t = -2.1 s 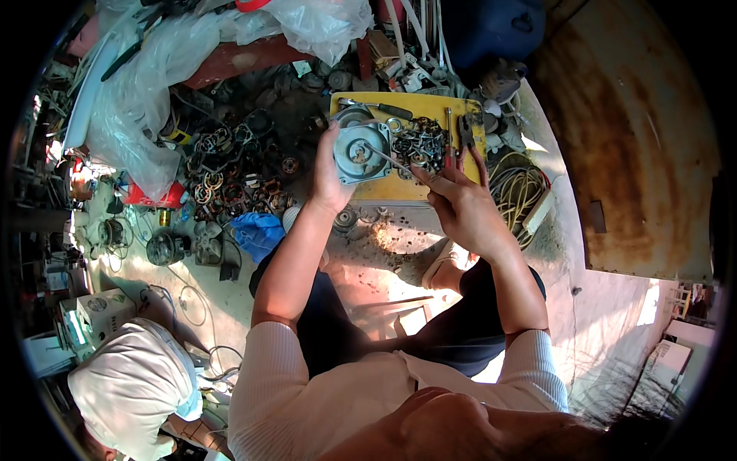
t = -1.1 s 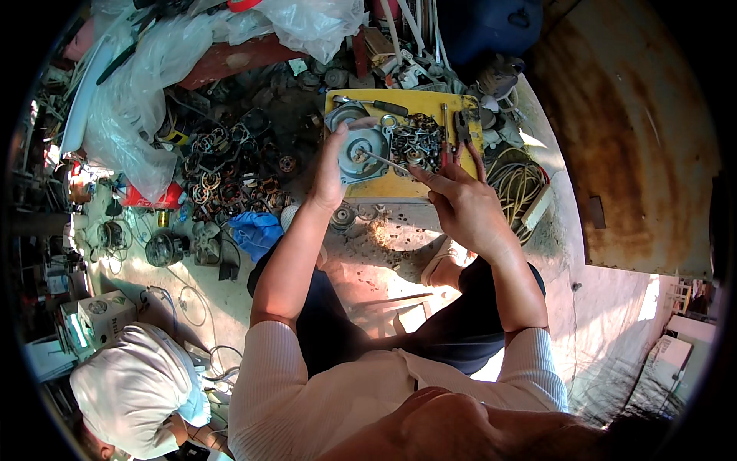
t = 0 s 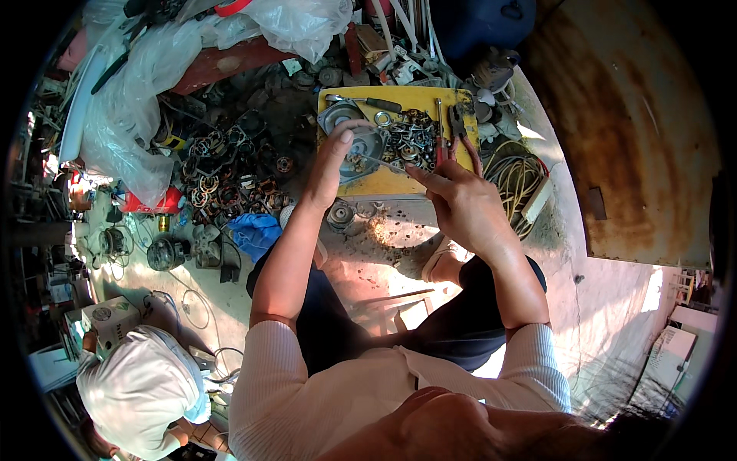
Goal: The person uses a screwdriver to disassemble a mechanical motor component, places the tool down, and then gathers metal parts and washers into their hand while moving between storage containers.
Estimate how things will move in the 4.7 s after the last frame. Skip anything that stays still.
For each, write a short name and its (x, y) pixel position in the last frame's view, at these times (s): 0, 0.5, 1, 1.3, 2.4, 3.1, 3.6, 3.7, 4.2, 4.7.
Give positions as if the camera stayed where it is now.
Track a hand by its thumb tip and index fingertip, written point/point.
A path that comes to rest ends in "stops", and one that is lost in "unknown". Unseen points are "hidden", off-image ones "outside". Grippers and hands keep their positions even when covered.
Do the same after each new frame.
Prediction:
black-handled flat screwdriver: (403, 172) (401, 173) (407, 165) (402, 173) (408, 158) (457, 149) (445, 148) (445, 148) (462, 132) (448, 125)
square metal motor end cover: (358, 151) (358, 150) (362, 149) (363, 150) (372, 149) (398, 235) (385, 232) (380, 240) (375, 240) (360, 182)
left hand: (345, 132)/(370, 130) (344, 131)/(365, 124) (348, 134)/(366, 125) (349, 135)/(365, 126) (353, 134)/(359, 121) (380, 221)/(370, 180) (385, 220)/(373, 210) (350, 201)/(371, 207) (337, 185)/(342, 184) (340, 137)/(336, 140)
right hand: (438, 190)/(415, 172) (434, 195)/(412, 174) (438, 189)/(417, 165) (436, 193)/(414, 171) (435, 180)/(417, 156) (481, 176)/(466, 150) (461, 171)/(449, 143) (462, 170)/(449, 141) (479, 157)/(468, 129) (462, 149)/(458, 125)

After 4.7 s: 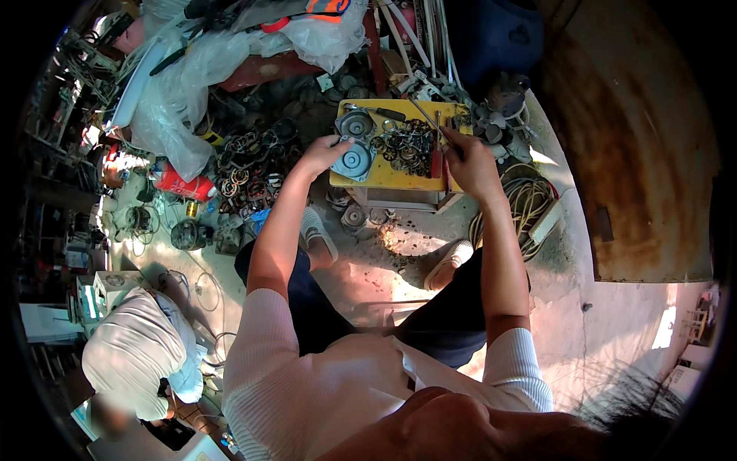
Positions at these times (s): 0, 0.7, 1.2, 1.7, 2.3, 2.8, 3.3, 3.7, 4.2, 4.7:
black-handled flat screwdriver: (436, 127) (412, 132) (414, 120) (413, 125) (412, 118) (404, 119) (455, 98) (440, 110) (401, 116) (382, 140)
square metal motor end cover: (355, 124) (357, 128) (383, 126) (398, 138) (392, 140) (386, 149) (424, 120) (407, 120) (361, 117) (354, 122)
left hand: (352, 139)/(350, 143) (342, 126)/(336, 127) (362, 123)/(365, 128) (380, 127)/(377, 132) (392, 129)/(398, 127) (381, 120)/(394, 128) (362, 102)/(376, 113) (358, 101)/(390, 117) (337, 102)/(375, 105) (328, 105)/(358, 106)
right hand: (448, 147)/(446, 128) (417, 151)/(420, 140) (398, 148)/(408, 119) (409, 149)/(415, 142) (403, 134)/(410, 129) (395, 132)/(401, 132) (440, 107)/(436, 115) (423, 119)/(424, 123) (406, 134)/(404, 107) (404, 155)/(387, 136)

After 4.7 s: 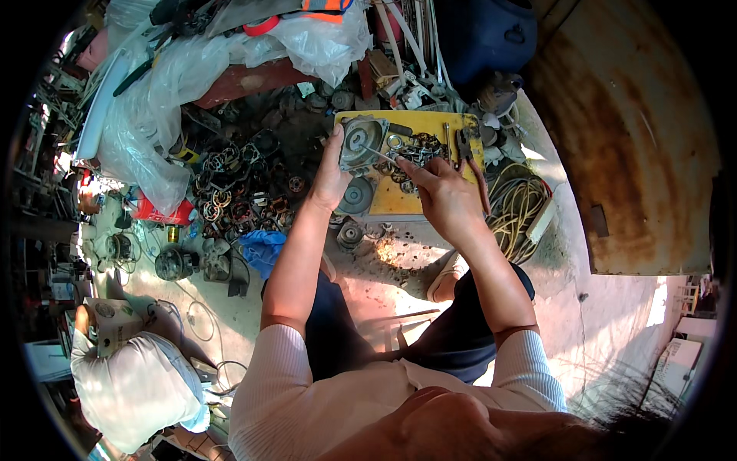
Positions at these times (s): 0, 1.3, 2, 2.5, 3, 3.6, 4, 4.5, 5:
black-handled flat screwdriver: (398, 165) (379, 181) (375, 183) (396, 166) (376, 182) (417, 255) (414, 242) (419, 236) (432, 254)
square metal motor end cover: (362, 143) (363, 140) (360, 141) (358, 141) (361, 144) (405, 241) (393, 255) (386, 254) (377, 282)
left hand: (334, 125)/(366, 123) (322, 126)/(363, 113) (319, 130)/(355, 109) (318, 129)/(355, 109) (321, 129)/(358, 110) (387, 241)/(382, 211) (398, 260)/(382, 228) (389, 262)/(372, 230) (357, 260)/(363, 255)
right hand: (423, 182)/(404, 161) (403, 198)/(388, 177) (396, 203)/(382, 182) (415, 187)/(399, 167) (398, 200)/(382, 181) (436, 260)/(418, 254) (422, 255)/(422, 250) (419, 239)/(418, 234) (438, 255)/(438, 245)

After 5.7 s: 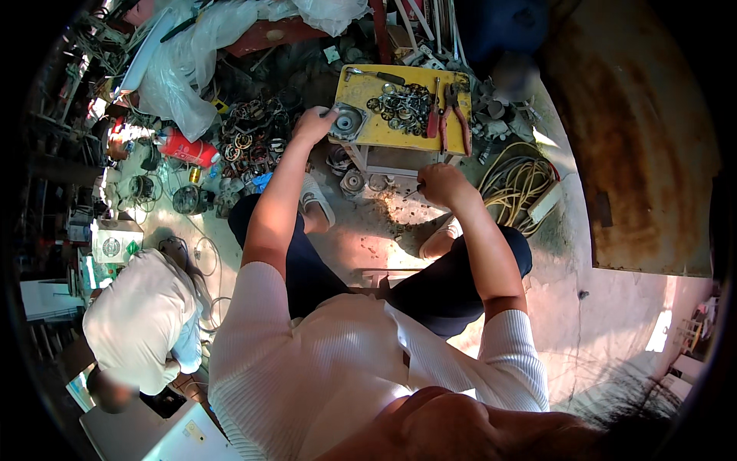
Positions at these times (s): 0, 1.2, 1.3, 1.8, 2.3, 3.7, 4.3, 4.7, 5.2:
black-handled flat screwdriver: (418, 189) (412, 216) (412, 217) (409, 218) (408, 214) (395, 201) (375, 172) (511, 156) hidden
square metal motor end cover: (343, 133) (350, 202) (354, 209) hidden hidden hidden hidden hidden hidden
square metal motor end cover: (346, 121) (346, 190) (349, 198) (354, 183) stops
small yellow work table: (403, 107) (403, 107) (403, 107) (403, 107) (403, 107) (403, 107) (403, 107) (403, 107) (415, 123)
small dark metal motor part: hidden hidden (372, 216) (372, 216) (373, 223) (368, 235) (312, 134) (335, 97) (335, 97)
left hand: (337, 112)/(329, 113) (345, 203)/(345, 201) (351, 211)/(349, 211) (351, 203)/(347, 208) (367, 226)/(358, 228) (378, 228)/(374, 229) (318, 134)/(309, 127) (325, 95)/(325, 97) (345, 97)/(362, 105)
right hand: (423, 190)/(423, 183) (418, 216)/(420, 211) (419, 217)/(420, 213) (410, 221)/(414, 214) (413, 219)/(414, 213) (398, 200)/(401, 195) (380, 175)/(381, 157) (538, 108)/(525, 113) (488, 109)/(475, 125)

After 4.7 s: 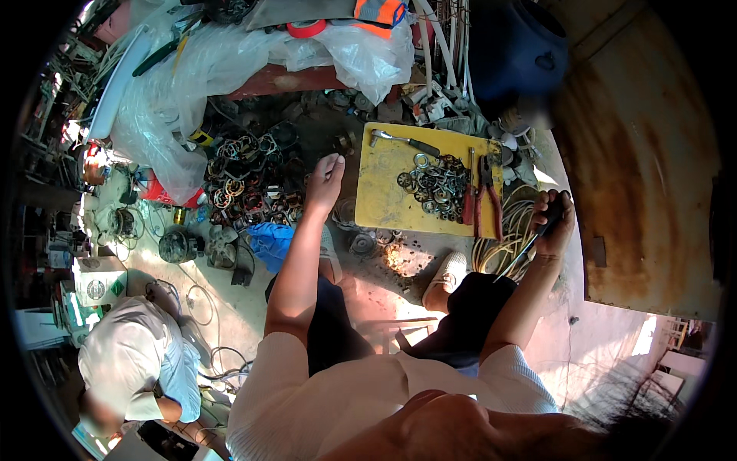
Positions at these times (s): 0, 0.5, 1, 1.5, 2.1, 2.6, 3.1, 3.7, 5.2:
black-handled flat screwdriver: (532, 241) hidden hidden hidden hidden (414, 213) (328, 173) hidden hidden
small yellow work table: (428, 180) (430, 185) (430, 183) (456, 189) (447, 185) (441, 181) stops
left hand: (339, 159)/(335, 157) (359, 159)/(373, 164) (359, 147)/(369, 155) (388, 140)/(394, 152) (385, 141)/(386, 152) (400, 182)/(427, 195) (328, 161)/(334, 159) (339, 133)/(334, 122) (327, 90)/(324, 88)
right hand: (562, 194)/(550, 198) (503, 173)/(486, 184) (506, 178)/(492, 193) (523, 199)/(508, 205) (530, 194)/(532, 202) (417, 226)/(413, 218) (377, 224)/(381, 196) (381, 234)/(374, 220) (403, 215)/(401, 201)

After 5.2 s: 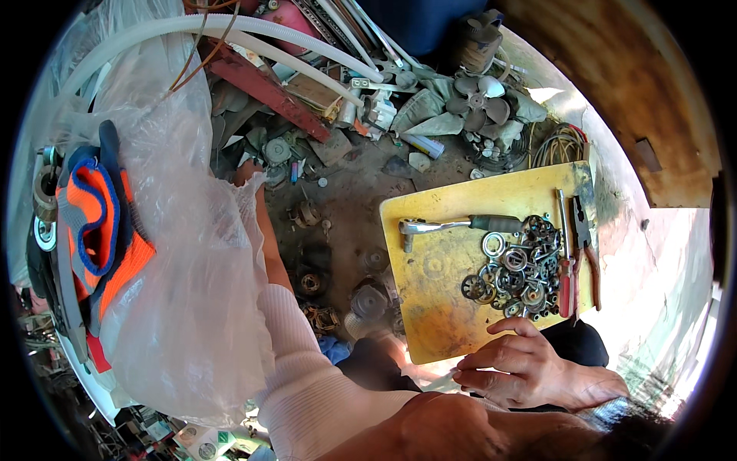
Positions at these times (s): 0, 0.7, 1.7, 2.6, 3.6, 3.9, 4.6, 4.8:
black-handled flat screwdriver: hidden hidden hidden hidden hidden hidden (298, 252) (318, 184)
dusty grey motor housing: hidden hidden hidden hidden (302, 173) (307, 188) (347, 239) (355, 253)
left hand: (257, 164)/(252, 162) (264, 185)/(257, 178) (291, 217)/(283, 209) (266, 246)/(258, 240) (271, 184)/(263, 177) (287, 211)/(284, 200) (301, 252)/(299, 241) (321, 194)/(318, 182)
right hand: (471, 385)/(461, 377) (473, 377)/(464, 369) (484, 387)/(478, 383) (482, 381)/(474, 376) (477, 374)/(465, 368) (477, 379)/(466, 374) (481, 381)/(475, 375) (474, 383)/(469, 376)

